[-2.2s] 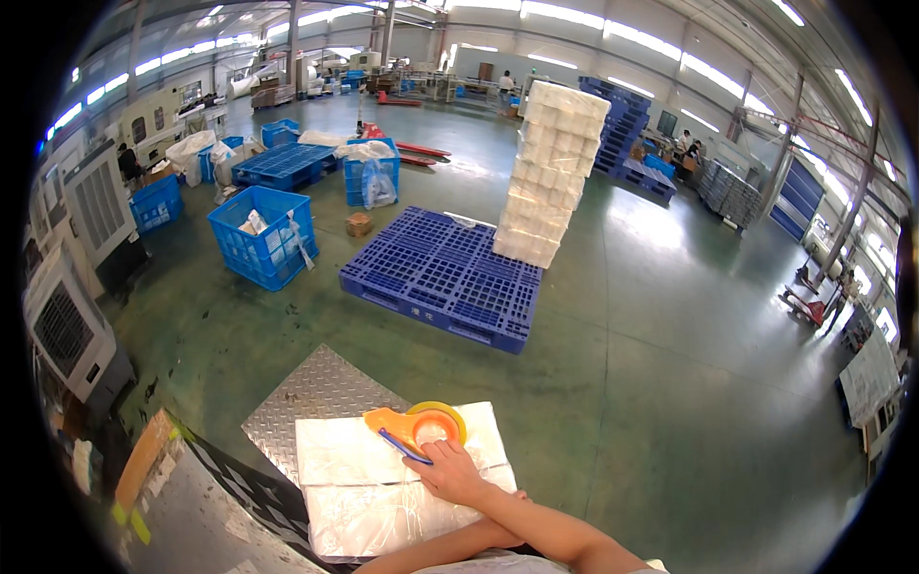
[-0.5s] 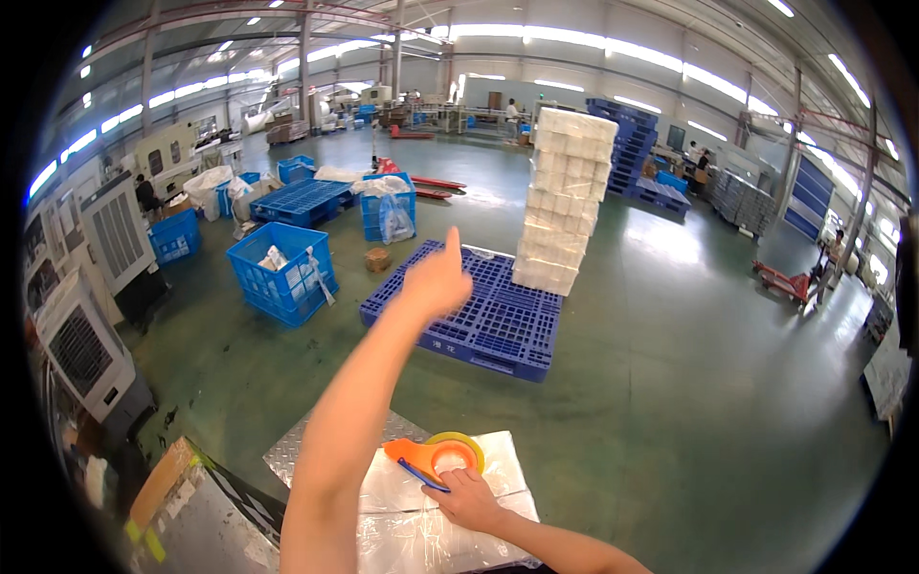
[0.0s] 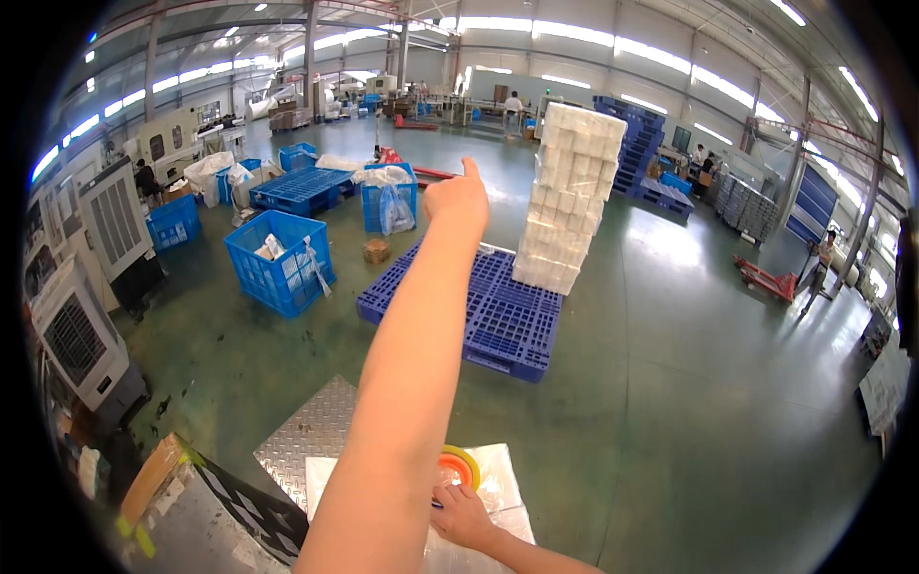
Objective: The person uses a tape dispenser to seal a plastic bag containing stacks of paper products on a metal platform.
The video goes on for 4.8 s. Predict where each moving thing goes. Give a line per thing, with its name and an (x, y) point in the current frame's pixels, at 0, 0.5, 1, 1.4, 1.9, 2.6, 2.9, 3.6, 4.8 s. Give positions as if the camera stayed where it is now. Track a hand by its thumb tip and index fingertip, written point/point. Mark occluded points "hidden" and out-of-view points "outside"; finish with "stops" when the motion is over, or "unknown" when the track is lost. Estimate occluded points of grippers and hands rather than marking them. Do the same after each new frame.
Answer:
orange and blue tape dispenser: (452, 469) (426, 468) stops
left hand: (468, 209)/(459, 160) (536, 489)/(539, 474) (531, 519)/(534, 509) stops

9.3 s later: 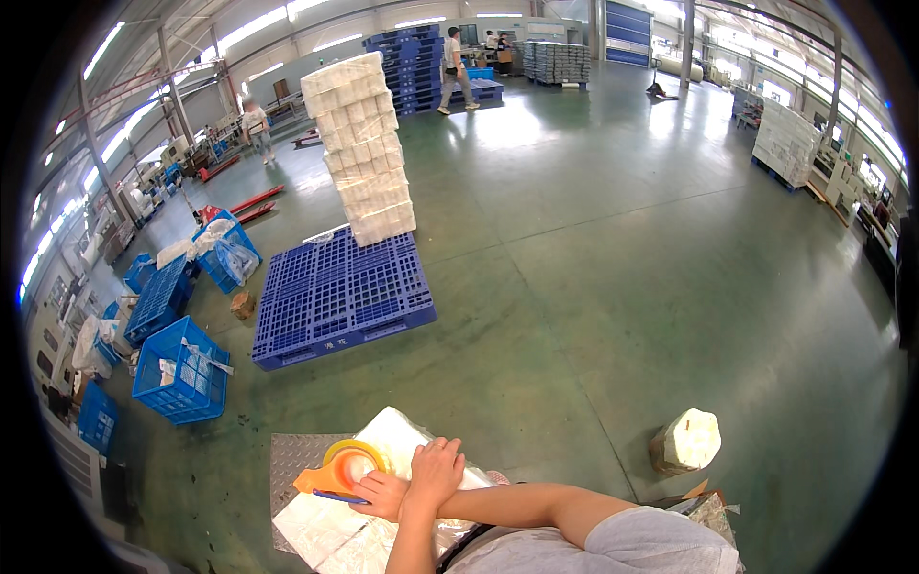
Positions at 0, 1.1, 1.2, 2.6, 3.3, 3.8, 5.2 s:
orange and blue tape dispenser: (340, 469) (342, 465) (342, 465) (342, 468) (343, 468) (350, 454) outside
right hand: (368, 505)/(356, 502) (368, 505)/(358, 502) (368, 504)/(358, 501) (369, 505)/(358, 502) (368, 505)/(355, 502) (370, 507)/(361, 504) outside

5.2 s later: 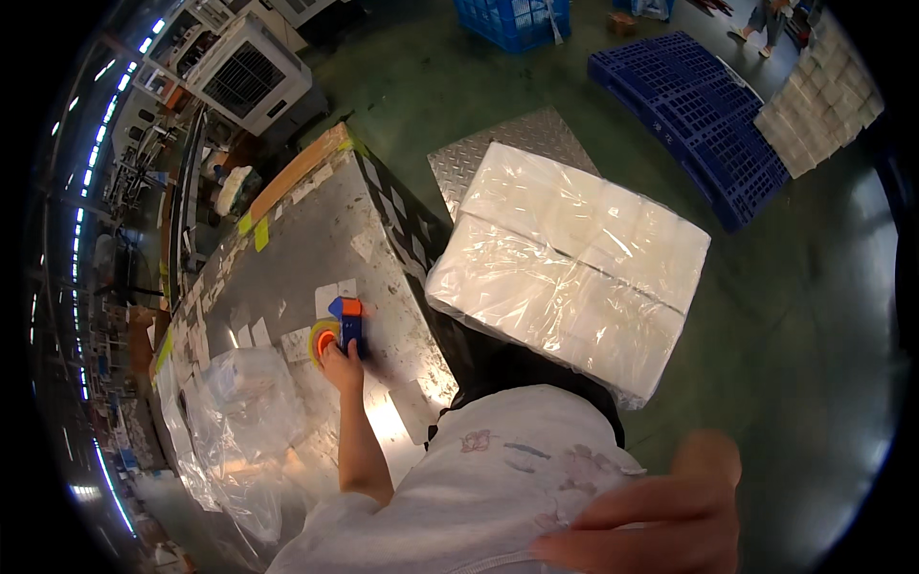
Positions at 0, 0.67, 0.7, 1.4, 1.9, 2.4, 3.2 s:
orange and blue tape dispenser: (339, 333) (413, 460) (413, 460) hidden hidden hidden hidden
plastic-wrapped pack of white paper products: (570, 267) (570, 267) (570, 267) (570, 267) (570, 267) (590, 259) (589, 200)
left hand: (352, 341)/(334, 343) (506, 205)/(483, 177) (512, 202)/(491, 175) (499, 203)/(483, 176) (496, 200)/(471, 169) (494, 183)/(462, 160) (507, 126)/(498, 127)

